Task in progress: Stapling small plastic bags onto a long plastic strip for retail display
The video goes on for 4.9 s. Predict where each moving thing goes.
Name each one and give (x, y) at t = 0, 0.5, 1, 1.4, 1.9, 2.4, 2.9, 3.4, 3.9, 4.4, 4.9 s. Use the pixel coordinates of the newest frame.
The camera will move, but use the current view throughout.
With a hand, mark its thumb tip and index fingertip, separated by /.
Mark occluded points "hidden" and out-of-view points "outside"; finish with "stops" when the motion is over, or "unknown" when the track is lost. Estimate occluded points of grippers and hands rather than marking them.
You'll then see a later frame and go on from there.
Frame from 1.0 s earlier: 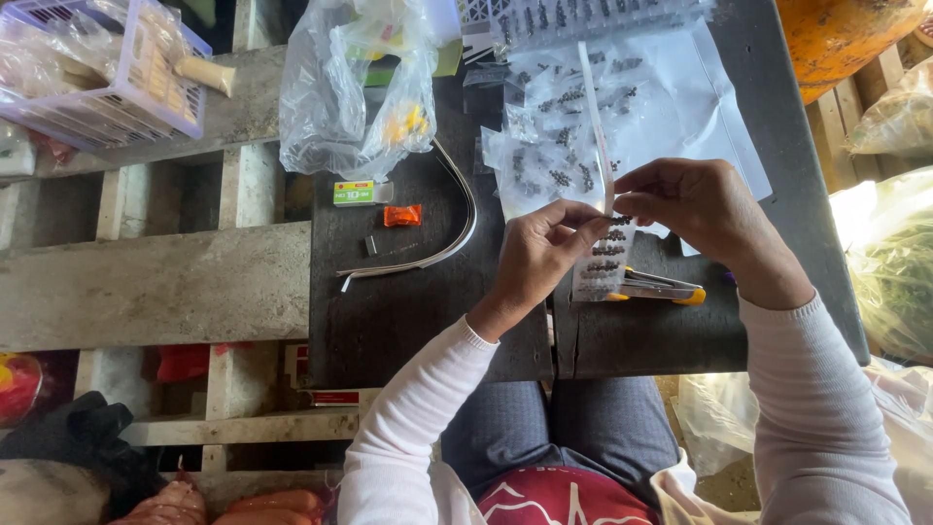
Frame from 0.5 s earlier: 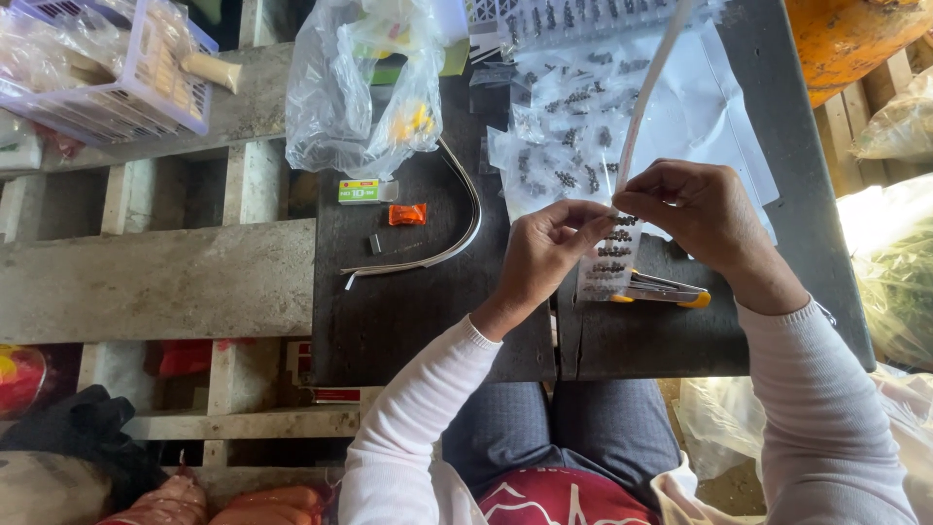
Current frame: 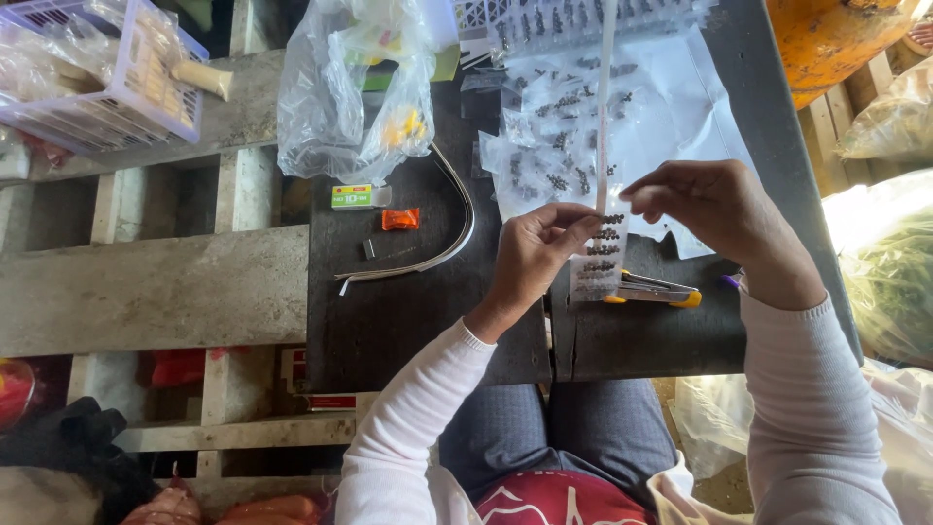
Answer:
long white plastic strip with small bags attached: (602, 207) (603, 209) (605, 202) (610, 201) (607, 203) (616, 216) (619, 222) (618, 224) (616, 226) (591, 200) (562, 187)
yellow and metal stapler: (652, 290) (652, 290) (651, 292) (728, 248) (709, 189) (667, 225) (652, 237) (645, 234) (640, 235) (651, 278) (661, 278)
left hand: (599, 229)/(599, 217) (600, 229)/(599, 218) (602, 227)/(600, 220) (606, 230)/(603, 221) (602, 222)/(600, 217) (607, 240)/(609, 221) (611, 243)/(610, 225) (608, 238)/(609, 223) (611, 238)/(609, 224) (585, 217)/(583, 208) (560, 204)/(558, 204)
right hand: (634, 195)/(624, 198) (643, 209)/(635, 196) (603, 313)/(622, 265) (701, 266)/(714, 220) (651, 215)/(660, 158) (637, 249)/(633, 197) (616, 256)/(618, 222) (604, 248)/(609, 218) (599, 242)/(610, 215) (623, 292)/(631, 257) (607, 177)/(617, 153)

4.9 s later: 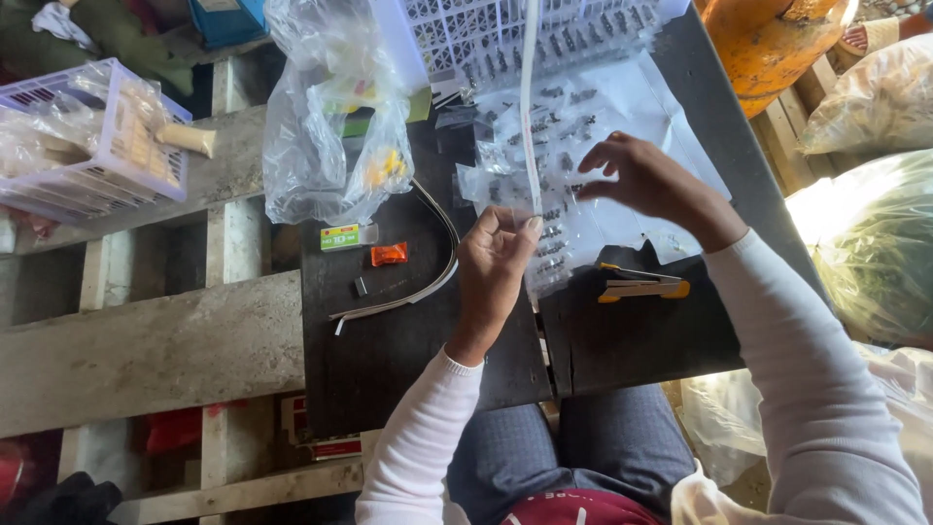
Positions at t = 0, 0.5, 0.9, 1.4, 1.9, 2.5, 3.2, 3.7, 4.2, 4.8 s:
long white plastic strip with small bags attached: (536, 210) (541, 210) (546, 209) (543, 204) (541, 210) (578, 229) (586, 231) (580, 232) (586, 234) (602, 234)
small clear bag of dark bits: hidden hidden hidden (586, 174) (598, 183) (622, 211) (602, 226) (618, 223) (606, 228) (598, 239)
left hand: (536, 226)/(534, 226) (539, 227)/(536, 230) (546, 224)/(542, 234) (549, 219)/(541, 225) (543, 217)/(539, 218) (573, 245)/(571, 245) (582, 251)/(577, 253) (574, 246)/(571, 249) (582, 252)/(578, 252) (596, 263)/(590, 267)
right hand: (579, 196)/(585, 173) (575, 207)/(574, 180) (560, 199)/(563, 153) (599, 163)/(602, 154) (609, 166)/(615, 158) (624, 202)/(626, 195) (615, 219)/(610, 210) (649, 229)/(634, 229) (614, 219)/(602, 215) (600, 236)/(607, 225)

